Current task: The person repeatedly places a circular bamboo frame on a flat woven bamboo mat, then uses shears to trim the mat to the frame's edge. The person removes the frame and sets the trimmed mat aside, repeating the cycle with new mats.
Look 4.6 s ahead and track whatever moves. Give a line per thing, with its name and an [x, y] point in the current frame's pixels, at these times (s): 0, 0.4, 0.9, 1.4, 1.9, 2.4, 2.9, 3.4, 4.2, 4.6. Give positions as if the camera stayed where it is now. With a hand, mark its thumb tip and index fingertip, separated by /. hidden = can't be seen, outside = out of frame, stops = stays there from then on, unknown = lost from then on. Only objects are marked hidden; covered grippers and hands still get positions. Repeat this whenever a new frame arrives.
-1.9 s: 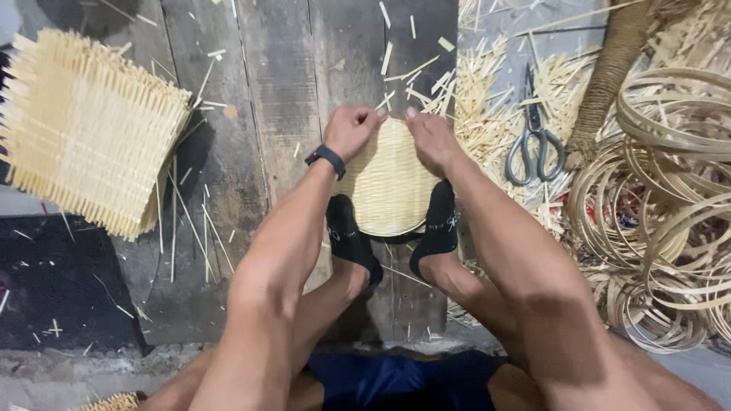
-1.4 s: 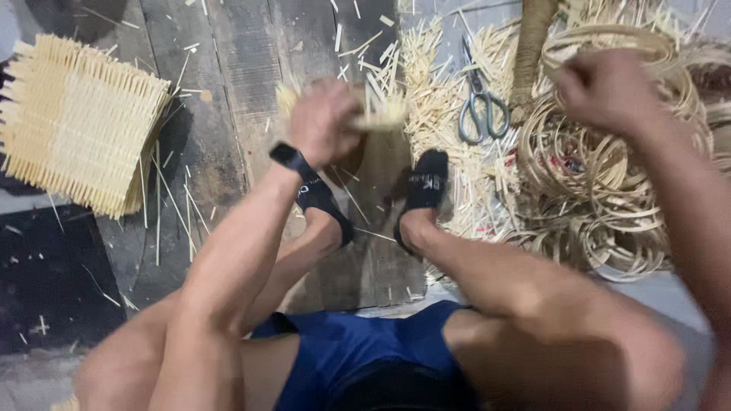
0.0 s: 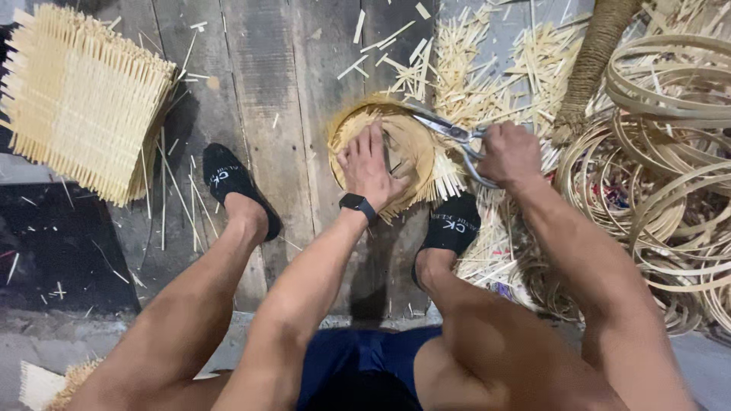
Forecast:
large metal shears: [463, 138] [464, 134] [459, 131] [436, 125] [434, 125] [437, 131] [443, 136] [456, 135] [460, 140] [452, 137]
woven bamboo mat: [388, 160] [388, 162] [382, 156] [378, 160] [376, 160] [373, 160] [375, 158] [380, 155] hidden hidden
left hand: [409, 178]/[375, 118] [403, 190]/[396, 126] [403, 181]/[385, 121] [379, 189]/[402, 141] [403, 187]/[397, 138] [390, 198]/[400, 148] [392, 192]/[378, 130] [404, 186]/[370, 128] [405, 191]/[388, 130] [394, 201]/[397, 147]
right hand: [472, 153]/[490, 135] [473, 145]/[488, 137] [468, 143]/[493, 135] [453, 136]/[480, 123] [456, 140]/[474, 131] [467, 145]/[479, 138] [469, 143]/[485, 137] [472, 142]/[491, 138] [475, 145]/[492, 136] [457, 157]/[487, 139]

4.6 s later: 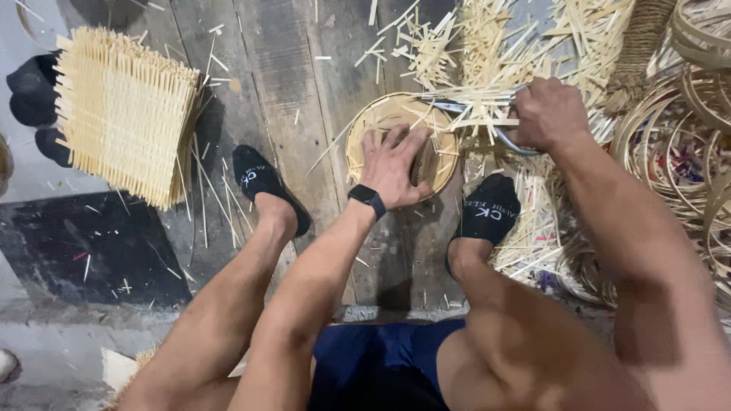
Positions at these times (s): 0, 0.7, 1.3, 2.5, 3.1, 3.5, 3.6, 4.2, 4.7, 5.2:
large metal shears: [485, 112] [561, 70] [562, 64] stops
round wooden mold with handle: [402, 146] [424, 159] [425, 172] [422, 143] [418, 141] [434, 153] [437, 151] [431, 165] [513, 130] [447, 129]
woven bamboo mat: hidden hidden hidden hidden hidden [422, 128] [429, 121] [388, 145] [393, 141] hidden
circular bamboo frame: [402, 146] [424, 160] [424, 173] [422, 143] [417, 140] [423, 130] [430, 124] [388, 145] [393, 141] hidden
left hand: [424, 188]/[424, 129] [423, 140]/[384, 110] [422, 113]/[412, 112] [396, 179]/[400, 171] [396, 185]/[392, 173] [418, 155]/[402, 125] [419, 133]/[412, 115] [354, 112]/[359, 105] [358, 166]/[361, 154] [408, 99]/[414, 120]
right hand: [494, 133]/[528, 110] [537, 105]/[565, 93] [458, 143]/[465, 140] [462, 160]/[459, 170] [459, 163]/[455, 168] [428, 169]/[452, 133] [424, 167]/[452, 134] [446, 169]/[464, 137] [545, 148]/[551, 120] [505, 138]/[479, 115]

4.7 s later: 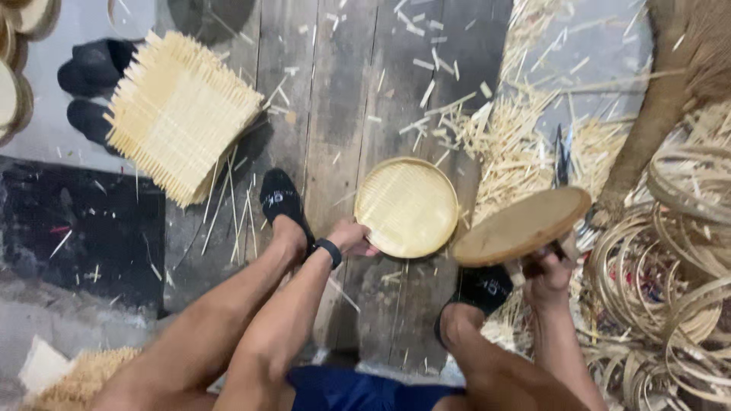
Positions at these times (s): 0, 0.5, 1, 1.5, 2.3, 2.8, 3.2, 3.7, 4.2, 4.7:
round wooden mold with handle: [523, 227] [472, 213] [413, 192] [412, 190] [412, 190] [412, 190] hidden hidden hidden hidden
woven bamboo mat: [184, 118] [184, 118] [184, 118] [220, 126] [213, 131] [163, 112] [417, 203] [411, 202] [413, 205] [415, 210]
stack of woven bamboo mats: [186, 121] [186, 121] [186, 121] [182, 121] [202, 131] [213, 152] stops
bundle of bamboo hoops: [694, 194] [694, 194] [694, 194] [694, 194] [694, 194] [694, 194] [694, 194] [694, 194] [694, 194] outside
left hand: [371, 221]/[376, 211] [433, 178]/[432, 196] [264, 152]/[240, 120] [247, 180]/[235, 156] [245, 176]/[236, 155] [196, 143]/[197, 119] [383, 258]/[391, 232] [363, 201]/[357, 188] [389, 262]/[416, 228] [382, 262]/[410, 233]
right hand: [541, 248]/[548, 227] [512, 231]/[492, 207] [458, 225]/[453, 228] [465, 229]/[461, 232] [464, 231]/[461, 232] [473, 226]/[466, 231] [459, 211]/[463, 202] [454, 209]/[464, 206] [453, 212]/[466, 204] [721, 225]/outside

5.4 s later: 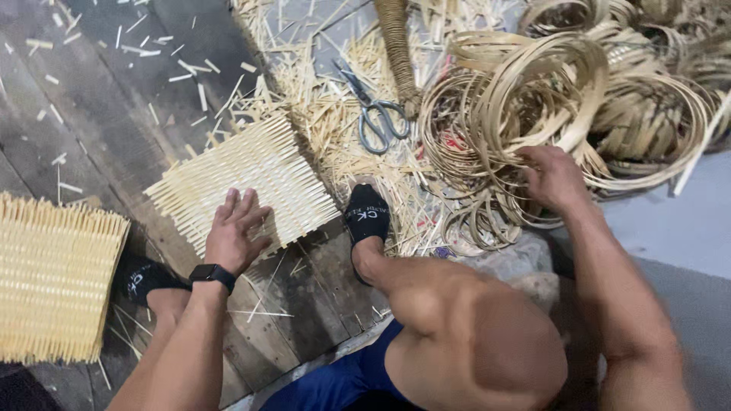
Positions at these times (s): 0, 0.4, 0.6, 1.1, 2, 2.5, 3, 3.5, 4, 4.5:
circular bamboo frame: hidden hidden hidden hidden [531, 113] [290, 90] [263, 247] [314, 220] [254, 202] [238, 166]
bundle of bamboo hoops: [543, 100] [523, 98] [524, 93] [532, 111] [494, 112] stops
left hand: [268, 243]/[268, 209] [267, 243]/[266, 210] [266, 243]/[266, 210] [268, 241]/[267, 208] [274, 201]/[257, 176] [197, 140]/[217, 120] [182, 135]/[215, 142] [204, 135]/[253, 179] [144, 157]/[163, 174] [120, 166]/[158, 177]
right hand: [527, 167]/[521, 151] [498, 156]/[501, 145] [499, 147]/[497, 140] [540, 165]/[538, 160] [653, 98]/[638, 133] [381, 63]/[377, 18] [244, 184]/[230, 170] [246, 161]/[244, 150] [274, 112]/[280, 135] [298, 93]/[287, 122]

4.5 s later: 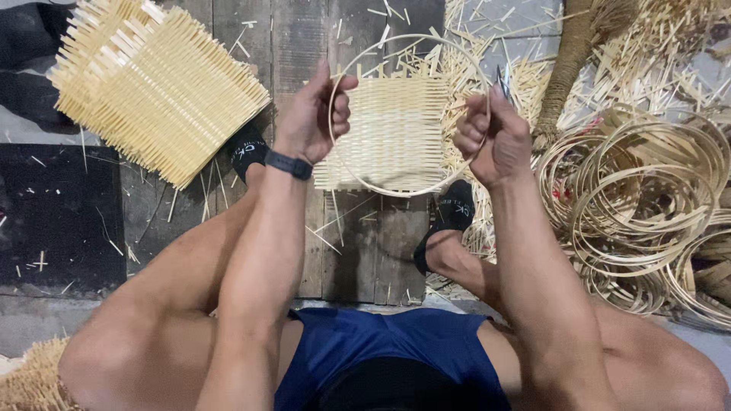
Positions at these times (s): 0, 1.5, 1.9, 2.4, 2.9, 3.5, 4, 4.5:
woven bamboo mat: [383, 134] [383, 134] [383, 134] [383, 134] [383, 134] [387, 131] [395, 145] [366, 173]
circular bamboo frame: [409, 115] [380, 138] [377, 136] [381, 138] [380, 142] [385, 140] [390, 161] [362, 176]
left hand: [324, 64]/[344, 89] [331, 129]/[328, 114] [325, 129]/[327, 116] [331, 134]/[326, 126] [332, 135]/[327, 128] [385, 89]/[383, 84] [376, 105]/[379, 97] [355, 114]/[349, 123]
right hand: [501, 84]/[470, 103] [430, 132]/[435, 125] [427, 132]/[432, 129] [428, 132]/[435, 128] [426, 135]/[432, 133] [378, 194]/[358, 148] [345, 204]/[351, 161] [378, 111]/[372, 125]

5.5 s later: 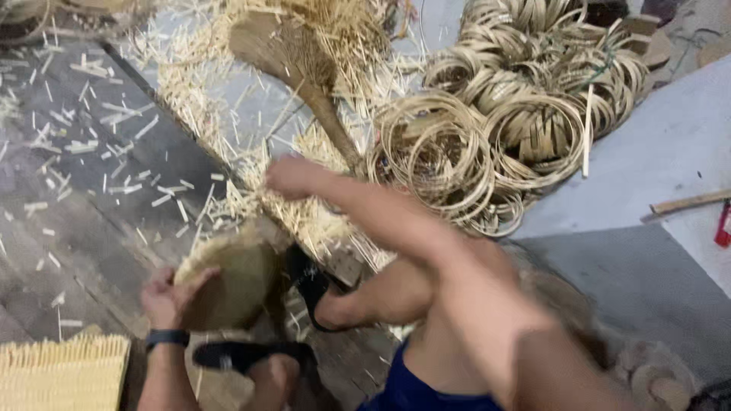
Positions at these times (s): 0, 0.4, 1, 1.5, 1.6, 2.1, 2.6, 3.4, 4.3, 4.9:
large metal shears: [316, 171] [316, 171] [329, 182] [303, 242] [308, 228] [312, 213] [309, 208] [303, 210] [288, 216] [306, 206]
round wooden mold with handle: [234, 288] [252, 278] [251, 261] [255, 267] [255, 266] [264, 261] stops
woven bamboo mat: [228, 268] [247, 275] [248, 264] [253, 271] [256, 267] [266, 262] [262, 265] stops
circular bamboo frame: [228, 280] [252, 278] [251, 261] [255, 267] [255, 266] [264, 261] stops
left hand: [215, 271]/[192, 276] [267, 320]/[255, 302] [283, 264]/[229, 245] [292, 276]/[234, 250] [289, 279]/[238, 247] [284, 269]/[236, 243] [268, 279]/[251, 234] [289, 283]/[279, 251] [294, 275]/[241, 247] [277, 304]/[269, 247]
right hand: [276, 192]/[283, 196] [342, 187]/[352, 186] [340, 206]/[339, 195] [307, 259]/[320, 258] [314, 249]/[332, 245] [323, 212]/[332, 201] [316, 218]/[324, 197] [314, 216]/[326, 196] [309, 215]/[322, 195] [316, 211]/[325, 193]

